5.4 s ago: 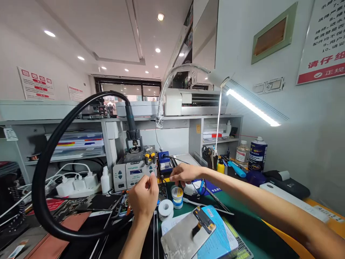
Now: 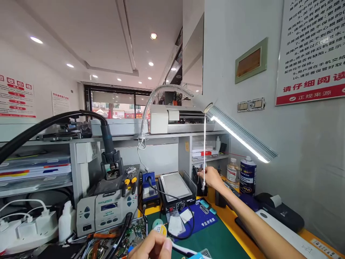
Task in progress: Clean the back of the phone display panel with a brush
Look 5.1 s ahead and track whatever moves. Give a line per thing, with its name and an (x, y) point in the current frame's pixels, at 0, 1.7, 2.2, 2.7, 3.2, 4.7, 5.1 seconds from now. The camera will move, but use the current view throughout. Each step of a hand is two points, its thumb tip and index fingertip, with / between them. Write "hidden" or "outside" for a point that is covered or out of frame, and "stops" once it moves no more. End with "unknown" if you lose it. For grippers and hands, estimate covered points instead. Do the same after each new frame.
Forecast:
white toothbrush: (184, 250) (184, 250) (186, 251) (189, 245) (189, 226) (192, 219) (198, 236)
flat white spool with yellow label: (160, 232) (160, 232) (160, 232) (160, 232) (164, 225) (174, 226) (174, 226)
right hand: (197, 172)/(199, 171) outside/(211, 254) outside/(212, 251) (223, 254)/(216, 247) (221, 234)/(217, 230) (212, 217)/(216, 223) (219, 227)/(223, 233)

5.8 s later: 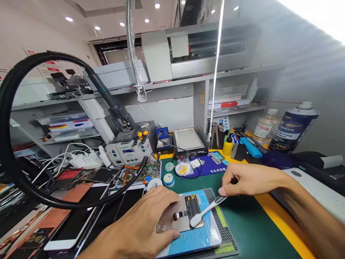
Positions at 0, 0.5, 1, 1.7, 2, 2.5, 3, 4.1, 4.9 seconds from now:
white toothbrush: (209, 209) (210, 202) (210, 205) (209, 205) (209, 207) (212, 201) (212, 202) stops
phone display panel: (177, 217) (176, 214) (175, 214) (175, 214) (175, 215) (175, 214) (173, 212) (171, 212) (170, 213)
left hand: (172, 236)/(180, 206) (172, 232)/(178, 204) (172, 229)/(177, 203) (172, 230)/(177, 204) (172, 230)/(177, 205) (172, 229)/(177, 207) (165, 219)/(171, 219) (160, 221)/(169, 222) (161, 216)/(175, 215)
right hand: (222, 195)/(240, 202) (218, 190)/(237, 194) (218, 191)/(230, 194) (219, 191)/(228, 193) (219, 192)/(226, 193) (219, 188)/(226, 190) stops

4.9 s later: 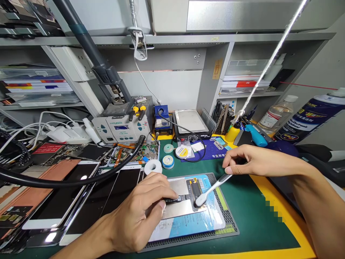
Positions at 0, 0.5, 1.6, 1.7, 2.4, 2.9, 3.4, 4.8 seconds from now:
phone display panel: (176, 201) (176, 202) (175, 202) (175, 203) (174, 208) stops
left hand: (163, 203)/(180, 203) (166, 205)/(182, 202) (171, 196)/(184, 199) (172, 198)/(185, 201) (180, 206)/(193, 199) (184, 203)/(193, 204) (188, 202)/(192, 200) (181, 199)/(193, 199)
right hand: (228, 175)/(231, 176) (225, 172)/(228, 173) (225, 173)/(226, 173) (225, 173)/(227, 173) (223, 173)/(225, 173) (225, 174)/(225, 172) (225, 174)/(227, 174) (220, 173)/(240, 176)

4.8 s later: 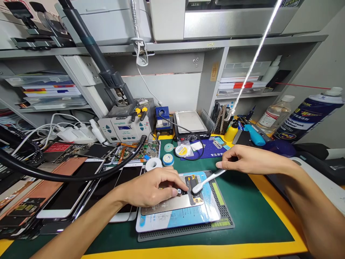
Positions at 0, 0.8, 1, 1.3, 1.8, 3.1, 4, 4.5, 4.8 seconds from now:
white toothbrush: (209, 179) (209, 182) (208, 184) (209, 182) (205, 183) (207, 183) (202, 188) (204, 186) (209, 181)
left hand: (178, 192)/(190, 193) (176, 193)/(182, 195) stops
right hand: (216, 169)/(235, 172) (215, 169)/(231, 174) (213, 167)/(229, 171) (209, 159)/(224, 165) (205, 157)/(218, 164) (208, 160)/(218, 164) (203, 164)/(213, 168) (207, 163)/(216, 166) (212, 162)/(219, 163)

